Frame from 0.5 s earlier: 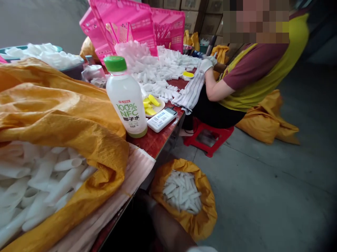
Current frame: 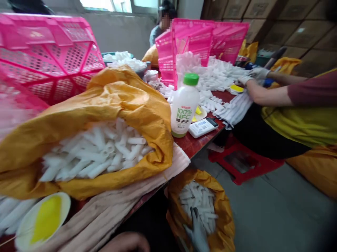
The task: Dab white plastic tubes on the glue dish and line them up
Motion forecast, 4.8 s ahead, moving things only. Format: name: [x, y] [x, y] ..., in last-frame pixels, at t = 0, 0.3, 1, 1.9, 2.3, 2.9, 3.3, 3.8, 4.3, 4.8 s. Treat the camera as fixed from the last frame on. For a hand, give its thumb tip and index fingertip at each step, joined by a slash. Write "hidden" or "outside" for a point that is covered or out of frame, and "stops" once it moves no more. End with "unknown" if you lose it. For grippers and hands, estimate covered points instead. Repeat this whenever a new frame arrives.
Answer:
white plastic tube: hidden hidden [81, 180] [68, 214] [62, 218] [45, 229] [51, 213] [71, 194] [52, 205] [34, 204]
white plastic tube: hidden hidden hidden hidden hidden hidden hidden hidden [2, 251] [20, 237]

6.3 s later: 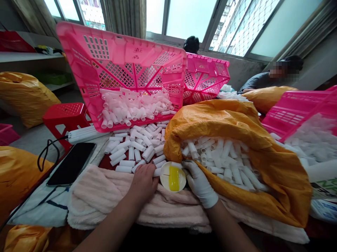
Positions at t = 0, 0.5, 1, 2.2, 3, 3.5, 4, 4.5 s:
white plastic tube: [177, 165] [181, 163] [186, 186] hidden hidden hidden hidden hidden
white plastic tube: [157, 172] [156, 172] [171, 187] hidden hidden hidden hidden hidden
white plastic tube: hidden hidden hidden hidden [156, 173] [165, 193] [150, 171] [155, 177]
long white plastic tube: hidden hidden hidden hidden [192, 171] [188, 202] hidden hidden
left hand: [155, 174]/[156, 174] [154, 174]/[156, 173] [165, 192]/[164, 191] [138, 164]/[136, 165] [156, 174]/[156, 172] [173, 196]/[174, 186] [150, 173]/[153, 165] [149, 181]/[156, 175]
right hand: [184, 168]/[179, 165] [188, 169]/[185, 165] [185, 187]/[181, 179] [259, 227]/[251, 218] [201, 179]/[197, 173] [192, 210]/[185, 194] [258, 158]/[259, 148] [181, 156]/[185, 162]

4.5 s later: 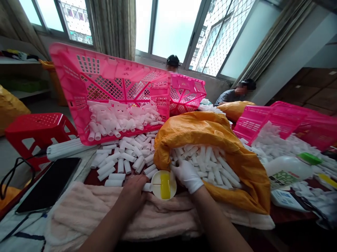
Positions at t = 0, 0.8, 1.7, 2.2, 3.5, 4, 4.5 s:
white plastic tube: [173, 173] hidden [169, 171] [176, 165] [170, 173] stops
right hand: [171, 163]/[175, 168] [192, 192]/[194, 196] [170, 171]/[165, 168] [178, 167]/[173, 159] [174, 175]/[171, 172] [174, 173]/[170, 169] [176, 173]/[173, 170]

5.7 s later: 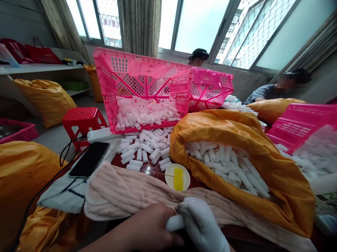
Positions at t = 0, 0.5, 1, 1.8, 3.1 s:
left hand: [179, 249]/[184, 236] [130, 170]/[133, 168] [160, 169]/[161, 165] [163, 172]/[161, 172] [162, 172]/[161, 172]

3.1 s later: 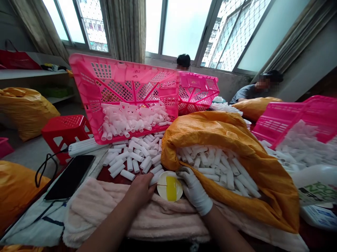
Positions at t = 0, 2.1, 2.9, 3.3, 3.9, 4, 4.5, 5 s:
white plastic tube: hidden [151, 179] [155, 183] [154, 184] [154, 184] [154, 183] [168, 199] [177, 209]
white plastic tube: hidden hidden [172, 175] [173, 175] [173, 175] [176, 172] [182, 199] [190, 207]
left hand: [153, 184]/[153, 183] [148, 183]/[151, 180] [153, 185]/[153, 186] [152, 186]/[153, 186] [151, 187]/[154, 186] [151, 186]/[154, 183] [161, 202]/[163, 202] [166, 211]/[167, 211]

